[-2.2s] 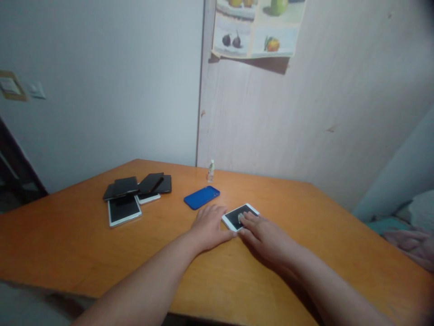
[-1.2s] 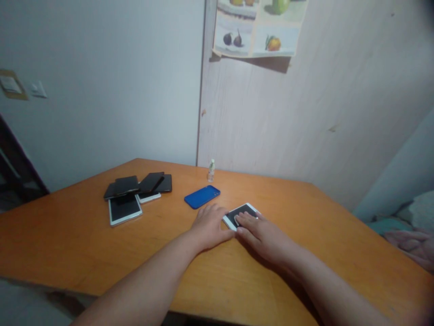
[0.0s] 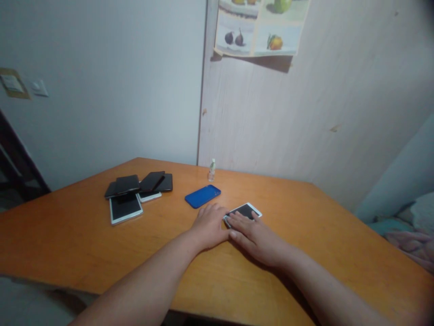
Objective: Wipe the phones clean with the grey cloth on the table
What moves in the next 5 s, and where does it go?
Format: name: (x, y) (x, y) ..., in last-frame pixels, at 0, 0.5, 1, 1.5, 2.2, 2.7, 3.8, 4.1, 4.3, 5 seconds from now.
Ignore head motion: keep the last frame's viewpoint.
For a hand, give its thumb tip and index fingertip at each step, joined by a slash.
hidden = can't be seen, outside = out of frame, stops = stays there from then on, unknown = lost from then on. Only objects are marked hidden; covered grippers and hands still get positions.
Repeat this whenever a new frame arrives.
small grey cloth: (227, 220) (225, 221) (226, 222) (229, 224) (236, 219) (235, 220) (245, 216) (235, 221) (244, 217) (235, 221)
right hand: (233, 235)/(225, 220) (232, 237)/(223, 223) (233, 239)/(224, 224) (235, 244)/(227, 227) (238, 234)/(233, 221) (237, 237)/(232, 223) (241, 231)/(241, 218) (236, 246)/(232, 226) (241, 232)/(240, 218) (237, 248)/(232, 224)

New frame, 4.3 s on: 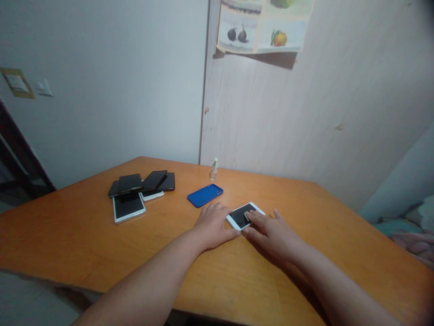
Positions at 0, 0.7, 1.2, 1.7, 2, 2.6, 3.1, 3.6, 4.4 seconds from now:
small grey cloth: (247, 216) (238, 221) (241, 219) (244, 218) (237, 222) (241, 214) (248, 208) (245, 208) (230, 213)
left hand: (241, 233)/(234, 217) (240, 234)/(234, 217) (240, 233)/(235, 218) (240, 233)/(234, 218) (240, 233)/(234, 217) (241, 233)/(234, 218) (240, 233)/(234, 217) (240, 232)/(233, 214) (238, 230)/(229, 201)
right hand: (244, 232)/(243, 217) (240, 248)/(235, 223) (241, 244)/(239, 221) (242, 238)/(241, 218) (239, 246)/(234, 224) (242, 225)/(238, 216) (246, 213)/(246, 206) (241, 216)/(241, 207) (234, 223)/(229, 212)

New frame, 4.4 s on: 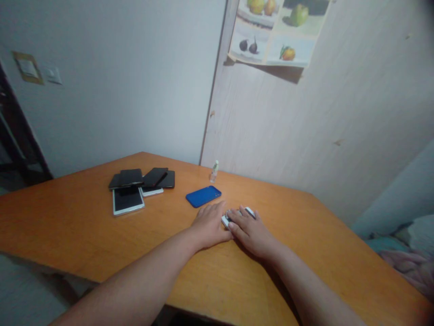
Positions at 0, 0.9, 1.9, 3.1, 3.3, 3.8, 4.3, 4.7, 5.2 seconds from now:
white smartphone: (239, 218) (241, 219) (239, 219) (238, 212) (232, 209) (231, 209) (247, 211) stops
small grey cloth: (227, 216) (227, 218) (244, 212) (270, 230) (278, 241) (278, 241) (278, 241) (278, 241) (267, 239)
left hand: (233, 233)/(227, 204) (235, 238)/(227, 206) (231, 233)/(226, 212) (229, 213)/(222, 221) (225, 206)/(218, 220) (226, 209)/(220, 215) (244, 224)/(242, 222) (249, 227)/(243, 225) (233, 214)/(229, 208)
right hand: (230, 225)/(226, 214) (232, 230)/(227, 220) (241, 221)/(242, 213) (261, 244)/(256, 233) (255, 241)/(249, 231) (249, 241)/(240, 241) (251, 243)/(240, 239) (251, 241)/(242, 243) (255, 242)/(259, 230)

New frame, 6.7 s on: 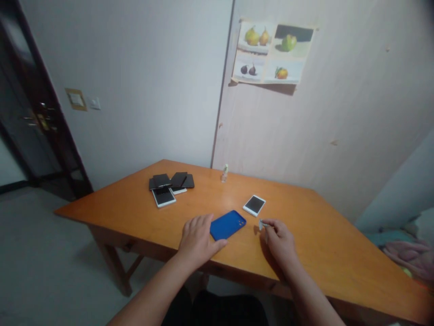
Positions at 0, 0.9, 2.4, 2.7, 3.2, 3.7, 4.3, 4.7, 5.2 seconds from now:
small grey cloth: (262, 226) (231, 220) (226, 220) (227, 218) (227, 221) (218, 236) (228, 227) (234, 222) (241, 216)
blue phone case: (227, 225) (221, 232) (218, 231) (219, 231) stops
left hand: (224, 242)/(214, 217) (226, 244)/(217, 222) (226, 245)/(216, 219) (226, 245)/(215, 219) (226, 245)/(215, 220) (226, 246)/(216, 221) (226, 245)/(217, 225) stops
right hand: (268, 227)/(263, 223) (237, 224)/(233, 225) (230, 222)/(229, 224) (230, 221)/(230, 222) (230, 223)/(231, 225) (227, 239)/(224, 241) (234, 229)/(234, 230) unknown

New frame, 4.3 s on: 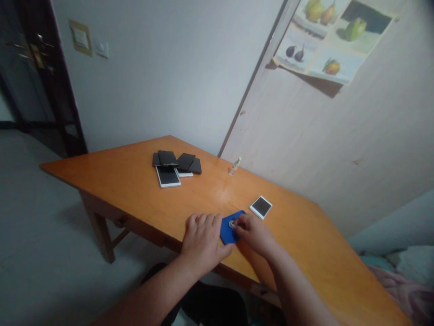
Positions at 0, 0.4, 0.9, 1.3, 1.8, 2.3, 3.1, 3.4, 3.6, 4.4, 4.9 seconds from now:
small grey cloth: (233, 225) (239, 220) (247, 215) (236, 214) (231, 223) (234, 222) (256, 216) (253, 212) (251, 209) (218, 216) (217, 214)
blue phone case: (229, 228) (230, 227) (231, 228) (229, 229) (229, 229) (229, 228) (235, 220) (235, 220) (230, 220) (235, 214) (235, 213)
left hand: (229, 244)/(224, 220) (229, 244)/(224, 222) (229, 242)/(225, 222) (229, 243)/(224, 224) (230, 243)/(223, 224) (229, 243)/(223, 226) (227, 225)/(226, 229) (225, 223)/(222, 230) (225, 231)/(221, 229) (220, 225)/(219, 227) (218, 224)/(217, 225)

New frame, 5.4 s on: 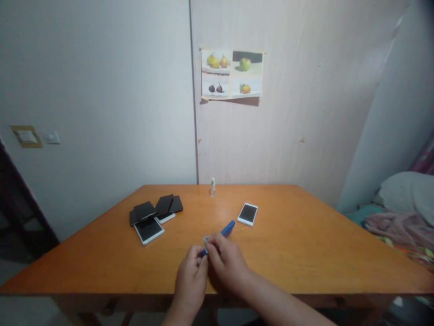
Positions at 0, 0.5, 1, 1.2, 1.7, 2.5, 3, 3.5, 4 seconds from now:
small grey cloth: (207, 241) (211, 235) (236, 226) (232, 228) (241, 230) (229, 224) (221, 228) (227, 222) (232, 216)
blue phone case: (220, 236) (219, 237) (213, 239) (209, 239) (221, 235) (217, 240) stops
left hand: (209, 254)/(209, 257) (209, 253)/(208, 258) (198, 245)/(198, 248) (194, 243)/(195, 247) (213, 260)/(206, 238) (208, 254)/(212, 248) (208, 253)/(211, 250) (207, 252)/(211, 249) (206, 250)/(208, 251)
right hand: (212, 242)/(210, 247) (217, 234)/(215, 241) (237, 216)/(237, 224) (232, 220)/(234, 228) (237, 220)/(240, 225) (228, 229)/(224, 228) (223, 235)/(217, 229) unknown

